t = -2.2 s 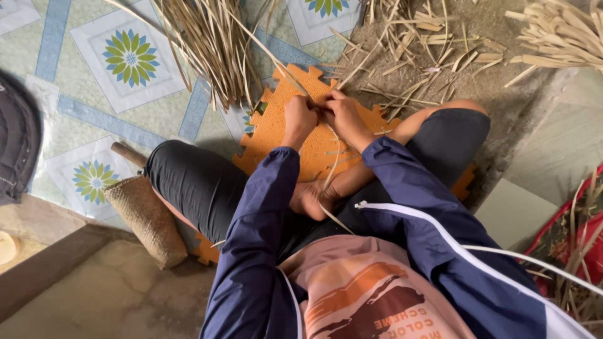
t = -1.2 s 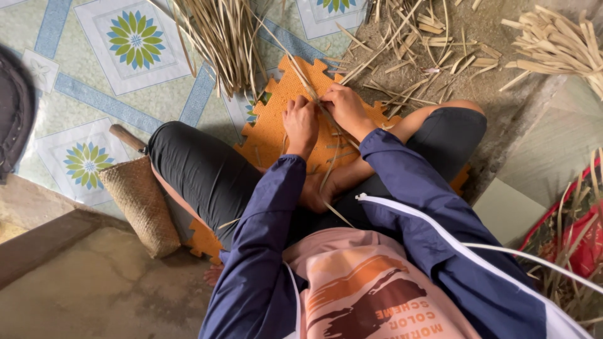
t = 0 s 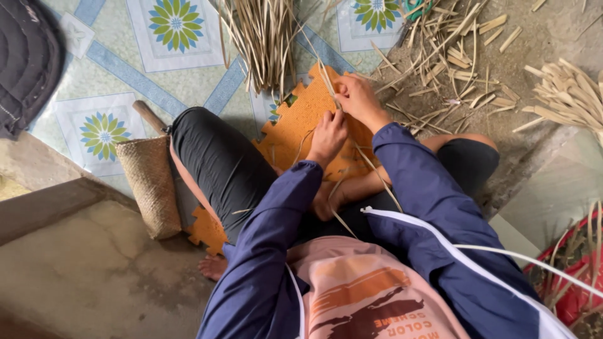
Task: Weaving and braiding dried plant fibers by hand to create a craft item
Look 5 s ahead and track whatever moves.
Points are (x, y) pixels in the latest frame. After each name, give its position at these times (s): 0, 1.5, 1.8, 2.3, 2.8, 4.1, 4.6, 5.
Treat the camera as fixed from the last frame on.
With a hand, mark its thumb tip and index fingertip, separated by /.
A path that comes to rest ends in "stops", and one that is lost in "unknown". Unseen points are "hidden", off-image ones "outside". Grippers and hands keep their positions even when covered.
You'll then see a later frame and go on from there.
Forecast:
partly woven bunch of dried fiber strips: (338, 105) (347, 115) (345, 115) (348, 113) (342, 115) (343, 114) (337, 107) (338, 107)
left hand: (340, 123)/(343, 118) (343, 127)/(345, 115) (342, 126)/(341, 116) (352, 128)/(348, 113) (241, 67)/(227, 49) outside (331, 104)/(334, 101) (329, 105)/(330, 101)
right hand: (335, 96)/(333, 88) (349, 128)/(343, 122) (369, 155)/(365, 156) (355, 115)/(346, 109) (343, 118)/(341, 114) stops

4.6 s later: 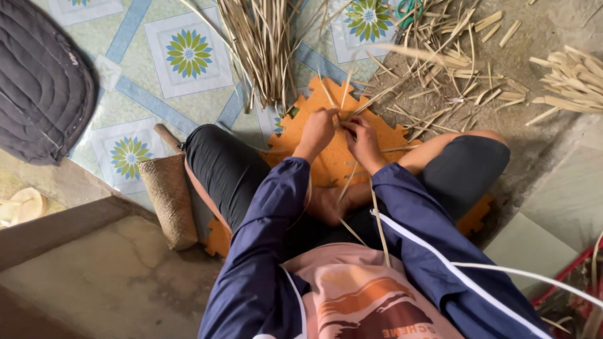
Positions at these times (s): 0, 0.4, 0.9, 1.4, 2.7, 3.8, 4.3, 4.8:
left hand: (334, 118)/(337, 114) (333, 119)/(333, 114) (335, 123)/(335, 121) (338, 125)/(338, 121) (339, 133)/(342, 129) (339, 125)/(338, 118) (338, 106)/(334, 103) (325, 82)/(320, 77)

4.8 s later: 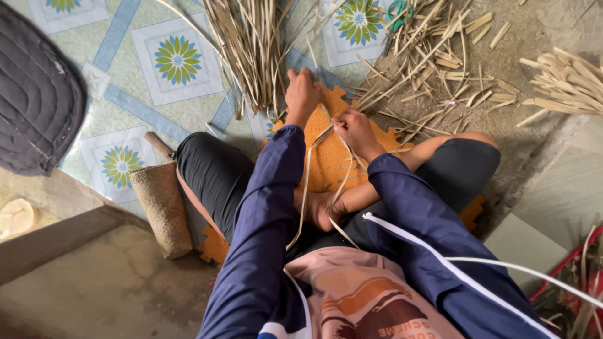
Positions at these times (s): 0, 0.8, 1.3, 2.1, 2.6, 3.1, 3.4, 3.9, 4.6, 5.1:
left hand: (319, 86)/(313, 81) (332, 126)/(330, 125) (333, 125)/(332, 124) (325, 143)/(333, 125) (327, 146)/(336, 122) (325, 145)/(336, 120) (307, 124)/(313, 111) (210, 97)/(208, 100) (335, 108)/(336, 106) (336, 116)/(332, 108)
right hand: (335, 128)/(337, 125) (335, 126)/(333, 119) (337, 129)/(334, 120) (338, 128)/(335, 126) (337, 152)/(337, 143) (341, 132)/(337, 118) (335, 130)/(335, 119) (332, 130)/(332, 120) (338, 119)/(339, 113) (334, 109)/(339, 104)

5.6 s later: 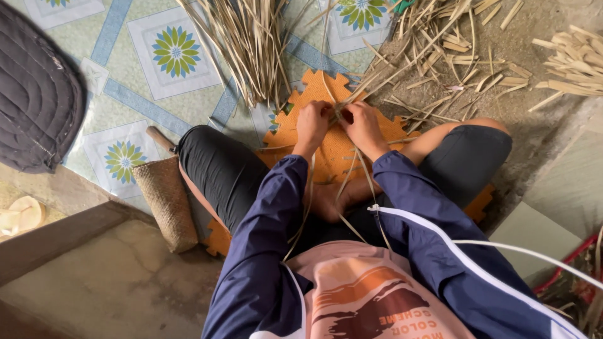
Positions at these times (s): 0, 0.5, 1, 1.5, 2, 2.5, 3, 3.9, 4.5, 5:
left hand: (331, 110)/(331, 108) (331, 112)/(331, 110) (330, 113)/(331, 110) (333, 117)/(332, 115) (333, 118)/(332, 118) (332, 115)/(331, 114) (331, 111)/(327, 111) (328, 110)/(324, 108) (335, 121)/(335, 114) (336, 122)/(333, 115)

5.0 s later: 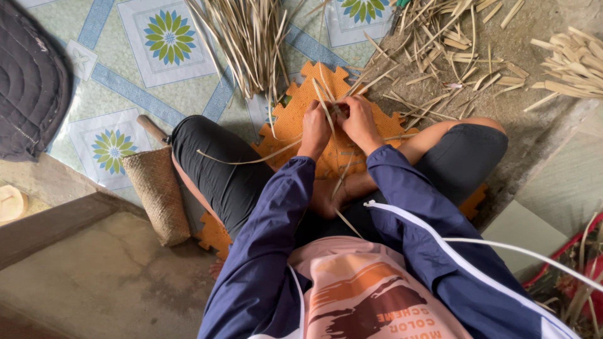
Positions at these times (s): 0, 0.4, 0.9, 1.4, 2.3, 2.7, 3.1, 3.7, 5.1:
partly woven bunch of dried fiber strips: (334, 106) (333, 107) (331, 103) (325, 102) (337, 106) (336, 108) (337, 109) (336, 106) (347, 109)
left hand: (334, 115)/(331, 108) (334, 115)/(331, 108) (335, 115)/(331, 110) (338, 114)/(334, 109) (338, 113)/(332, 110) (339, 112)/(334, 109) (337, 113)/(331, 110) (340, 111)/(338, 105) (338, 103)/(343, 99)
right hand: (337, 116)/(338, 103) (336, 115)/(336, 104) (335, 102)/(334, 97) (322, 90)/(322, 88) (345, 110)/(346, 105) (341, 113)/(341, 106) (343, 117)/(343, 110) (341, 118)/(339, 101) (445, 173)/(439, 178)

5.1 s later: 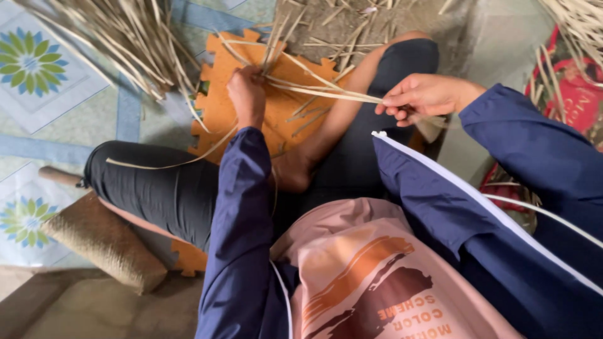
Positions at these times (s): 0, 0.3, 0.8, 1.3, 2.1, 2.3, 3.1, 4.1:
partly woven bunch of dried fiber strips: (267, 79) (264, 81) (266, 81) (266, 83) (265, 78) (260, 71) (255, 74) (256, 68)
right hand: (383, 105)/(380, 112) (411, 110)/(408, 113) (423, 115)/(419, 115) (429, 119)/(427, 117) (347, 62)/(343, 53) (270, 77)/(265, 68) (261, 75)/(259, 72) (261, 63)/(260, 71)

